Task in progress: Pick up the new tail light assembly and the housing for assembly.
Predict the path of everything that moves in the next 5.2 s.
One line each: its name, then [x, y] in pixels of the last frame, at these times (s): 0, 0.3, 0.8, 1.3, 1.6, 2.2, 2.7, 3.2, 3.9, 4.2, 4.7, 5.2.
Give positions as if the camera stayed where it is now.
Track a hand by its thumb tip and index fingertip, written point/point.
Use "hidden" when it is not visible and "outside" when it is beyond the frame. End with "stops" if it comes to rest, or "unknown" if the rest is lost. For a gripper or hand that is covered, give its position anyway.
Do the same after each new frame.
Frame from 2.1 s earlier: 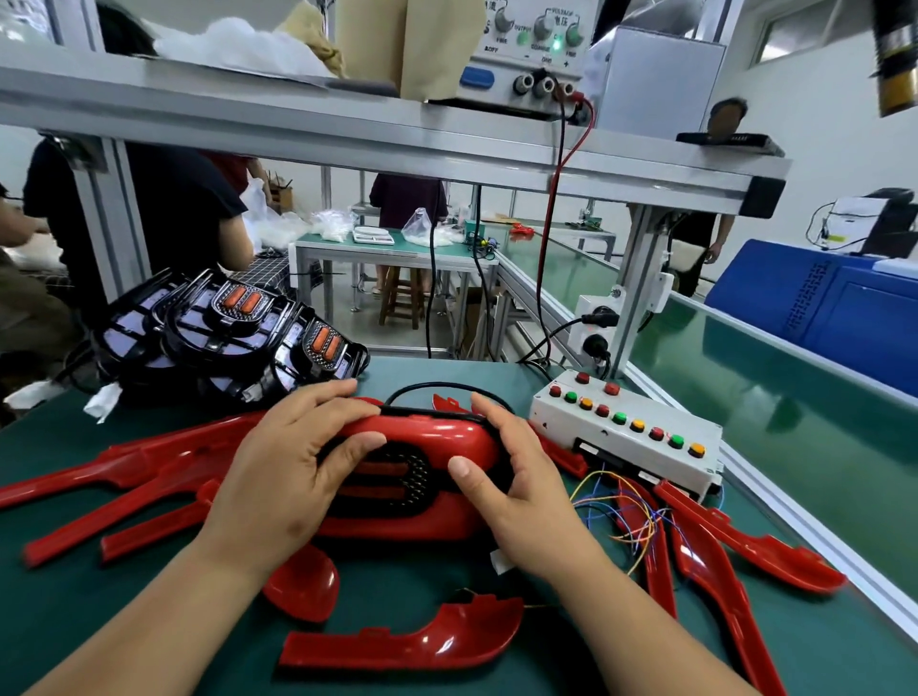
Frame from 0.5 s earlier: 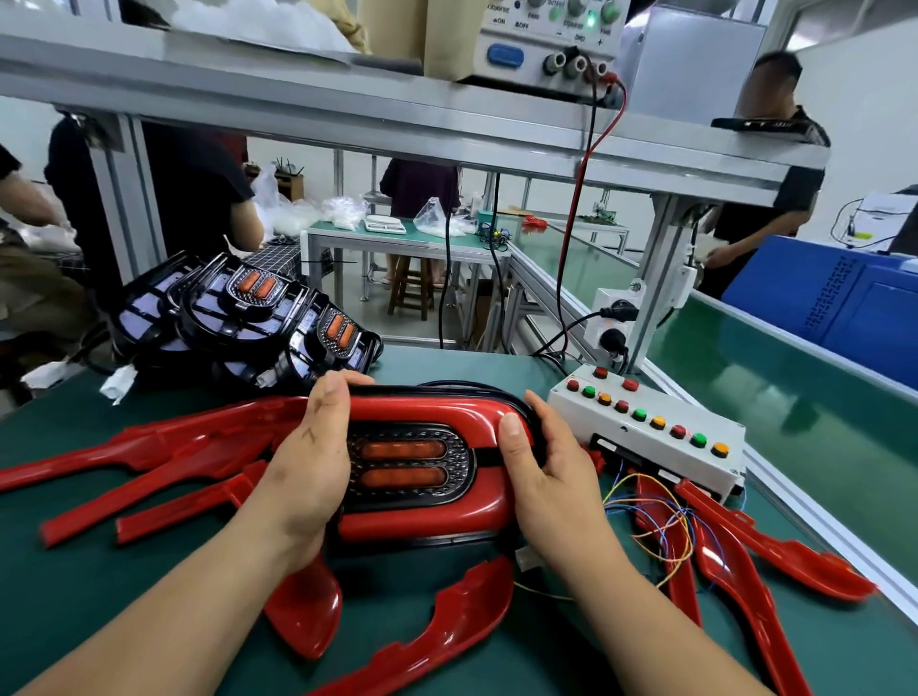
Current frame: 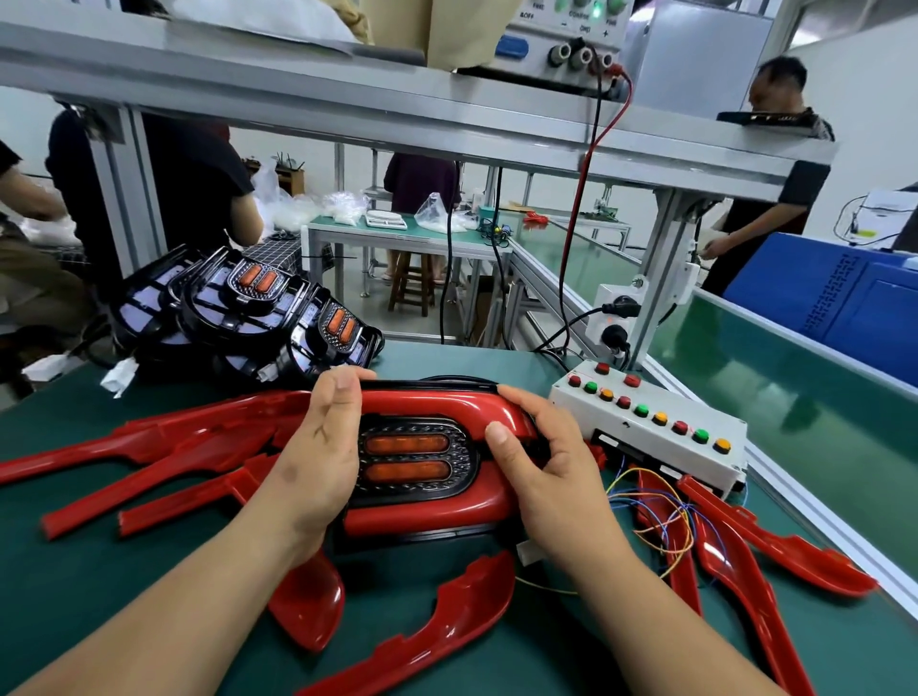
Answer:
black tail light assembly: [423, 459] [425, 471] [420, 472] [417, 472] [414, 471] [423, 469] [423, 474] [422, 466] [421, 463] [422, 461] [439, 470] [430, 466]
curved red housing piece: [438, 406] [442, 407] [439, 418] [439, 392] [433, 412] [447, 413] [445, 422] [447, 411] [445, 407] [444, 403] [461, 410] [453, 408]
left hand: [338, 356]/[387, 364] [358, 379]/[395, 397] [353, 378]/[389, 396] [341, 375]/[344, 362] [344, 366]/[358, 365] [366, 384]/[386, 392] [381, 389]/[391, 395] [377, 388]/[377, 385] [370, 383]/[382, 385] [368, 379]/[381, 381] [377, 393]/[406, 397] [382, 387]/[394, 384]
right hand: [483, 430]/[491, 388] [491, 422]/[489, 404] [469, 455]/[476, 413] [493, 424]/[497, 377] [481, 445]/[482, 402] [513, 416]/[518, 403] [506, 422]/[503, 418] [514, 415]/[498, 404] [503, 408]/[495, 408] [506, 402]/[491, 406] [520, 409]/[506, 409] [507, 402]/[493, 413]

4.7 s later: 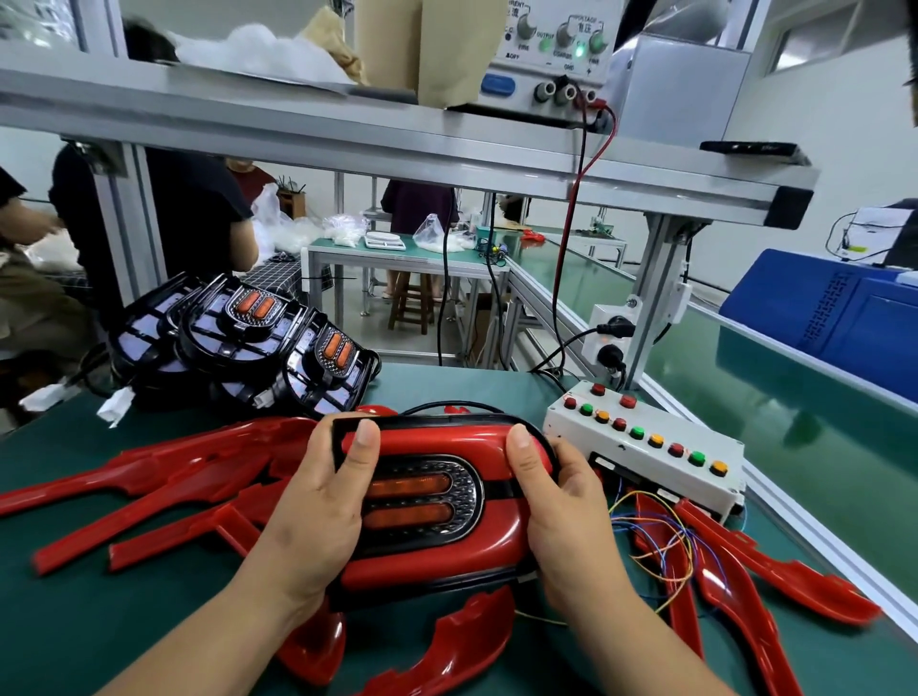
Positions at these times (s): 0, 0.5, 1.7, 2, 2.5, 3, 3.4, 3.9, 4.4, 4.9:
black tail light assembly: [430, 501] [422, 496] [425, 475] [427, 471] [419, 481] [411, 484] [410, 492] stops
curved red housing piece: [452, 441] [439, 432] [451, 419] [480, 446] [420, 419] [415, 429] [422, 464] [187, 471] [106, 579] [106, 579]
curved red housing piece: [448, 558] [440, 553] [436, 513] [451, 516] [440, 514] [430, 521] [435, 520] [557, 551] [518, 572] [518, 572]
curved red housing piece: [308, 639] [308, 639] [308, 639] [308, 639] [308, 639] [308, 639] [308, 639] [308, 639] [249, 604] [457, 470]
left hand: [368, 424]/[399, 426] [375, 417]/[387, 412] [362, 408]/[375, 418] [404, 444]/[331, 385] [386, 434]/[348, 397] [386, 444]/[376, 393] [382, 459]/[381, 429] [187, 454]/[179, 440] [248, 613]/[259, 597] [352, 416]/[346, 414]
right hand: [511, 438]/[499, 436] [499, 430]/[486, 439] [467, 466]/[503, 411] [484, 458]/[493, 437] [457, 486]/[478, 431] [456, 495]/[491, 481] [461, 493]/[477, 480] [564, 436]/[578, 461] [542, 433]/[545, 440] [515, 450]/[510, 425]

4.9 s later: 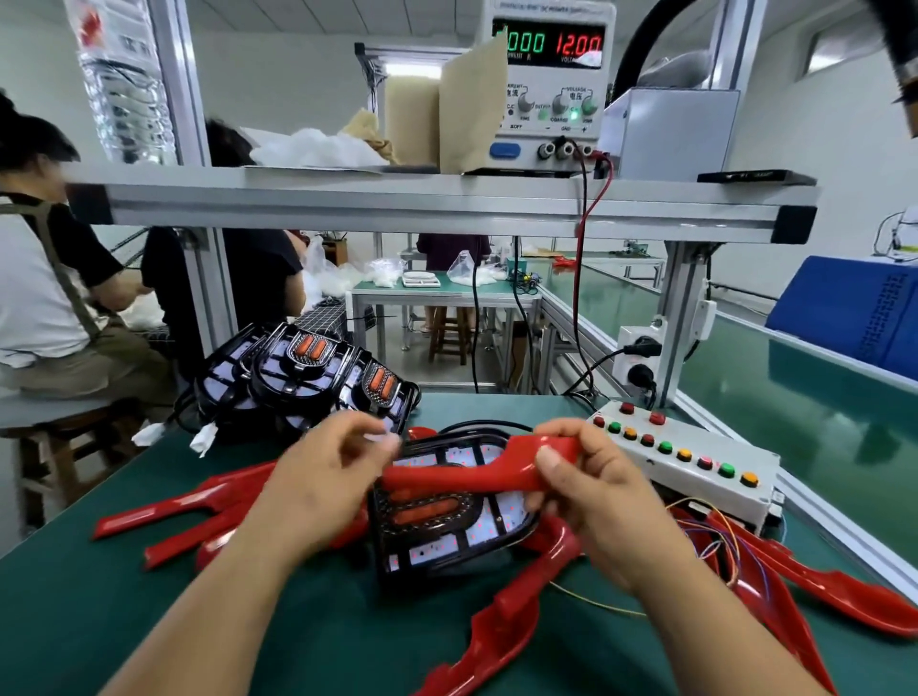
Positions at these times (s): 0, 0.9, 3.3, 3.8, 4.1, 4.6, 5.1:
black tail light assembly: [448, 505] [460, 488] [437, 463] [440, 477] [442, 485] [445, 498] [424, 521]
curved red housing piece: [480, 474] [505, 511] [459, 502] [460, 516] [460, 524] [461, 538] [439, 567]
curved red housing piece: hidden hidden hidden hidden hidden [586, 444] [558, 445]
left hand: [396, 437]/[390, 436] [406, 472]/[423, 474] [389, 530]/[403, 441] unknown
right hand: [535, 460]/[531, 439] [551, 479]/[541, 467] [508, 453]/[485, 468] [569, 478]/[573, 489] [589, 507]/[596, 504] [622, 394]/[626, 390] [557, 417]/[577, 410]

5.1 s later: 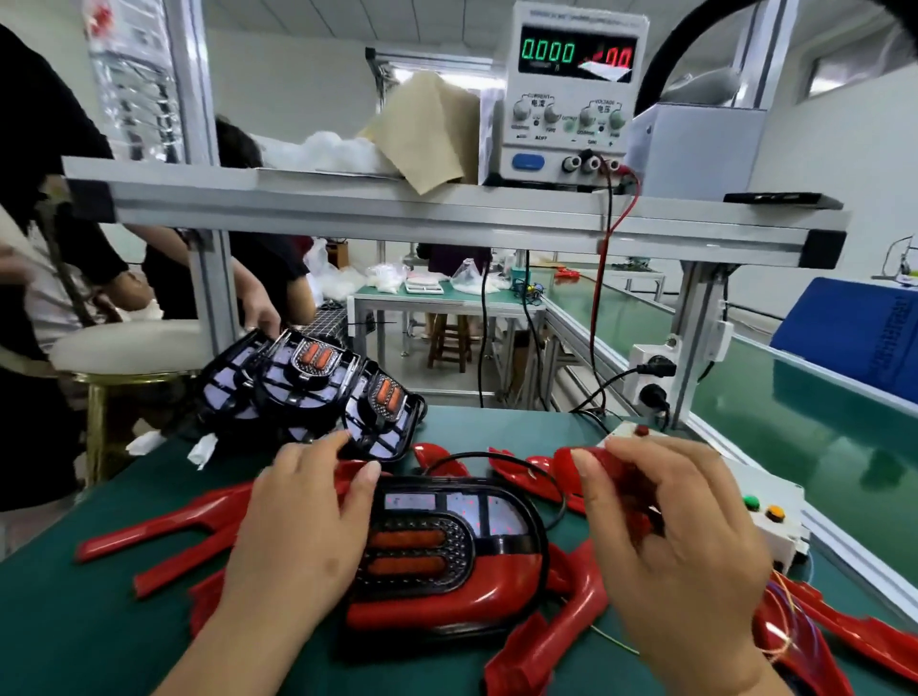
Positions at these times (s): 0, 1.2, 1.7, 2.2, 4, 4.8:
black tail light assembly: [438, 552] [431, 555] [440, 554] [471, 535] [399, 525] [442, 666]
curved red housing piece: [452, 603] [437, 612] [448, 613] [487, 595] [409, 578] outside
curved red housing piece: [591, 481] [462, 501] [460, 500] [490, 478] [430, 471] [472, 590]
curved red housing piece: [514, 660] [514, 660] [514, 660] [514, 660] [625, 485] hidden
left hand: [382, 456]/[353, 422] [352, 459]/[358, 471] [392, 471]/[390, 469] [411, 466]/[398, 454] [339, 431]/[324, 448] [383, 541]/[372, 521]
right hand: [590, 451]/[610, 443] [529, 491]/[517, 505] [501, 494]/[514, 496] [550, 458]/[536, 474] [609, 530]/[585, 495] [452, 508]/[462, 486]

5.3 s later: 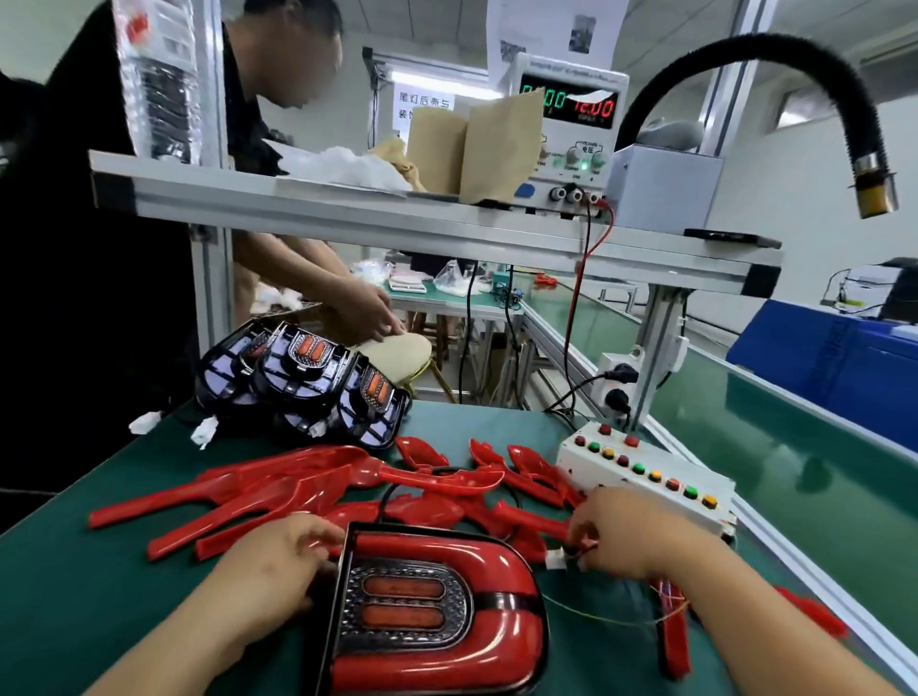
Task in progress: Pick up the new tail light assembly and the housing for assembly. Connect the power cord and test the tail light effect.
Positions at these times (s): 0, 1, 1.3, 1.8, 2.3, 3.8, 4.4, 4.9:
black tail light assembly: [430, 610] [430, 605] [430, 605] [430, 605] [430, 605] [439, 557] stops
curved red housing piece: [452, 666] [521, 642] [521, 642] [521, 642] [521, 642] [461, 594] [446, 594] [444, 596]
curved red housing piece: [456, 554] [452, 557] [452, 557] [452, 557] [452, 557] [460, 514] stops
white test connector with wires: [556, 558] [573, 438] [596, 431] [572, 449] [559, 466] [529, 447] stops
left hand: [325, 539]/[352, 539] [452, 365]/[445, 339] [521, 404]/[540, 401] [534, 415]/[547, 436] [536, 441]/[543, 453] [374, 477]/[409, 492] [371, 478]/[407, 495] [372, 477]/[402, 489]
right hand: [572, 556]/[562, 543] [566, 446]/[570, 469] [587, 436]/[588, 455] [564, 448]/[558, 457] [541, 465]/[556, 492] [523, 464]/[571, 444] [515, 466]/[567, 442] [514, 470]/[566, 442]

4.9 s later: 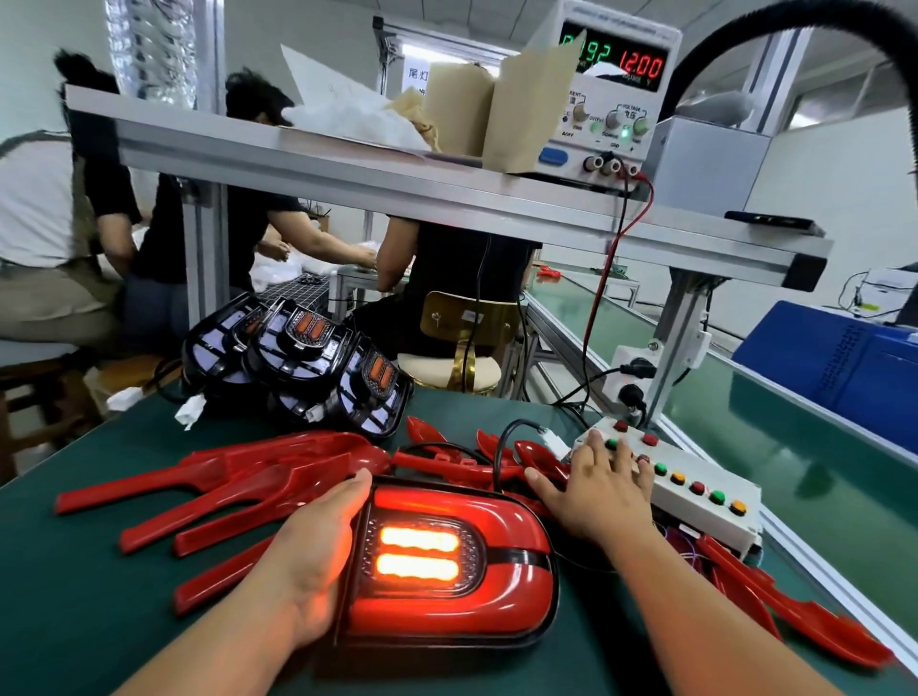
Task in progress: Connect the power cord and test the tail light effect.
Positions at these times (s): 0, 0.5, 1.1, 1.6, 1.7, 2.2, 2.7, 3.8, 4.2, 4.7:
right hand: [526, 465]/[580, 438] [527, 469]/[575, 436] [523, 466]/[572, 439] [525, 472]/[571, 445] [524, 472]/[572, 443] [542, 460]/[590, 433] [616, 495]/[700, 485] [570, 482]/[624, 445] [559, 486]/[617, 449] [552, 488]/[609, 449]

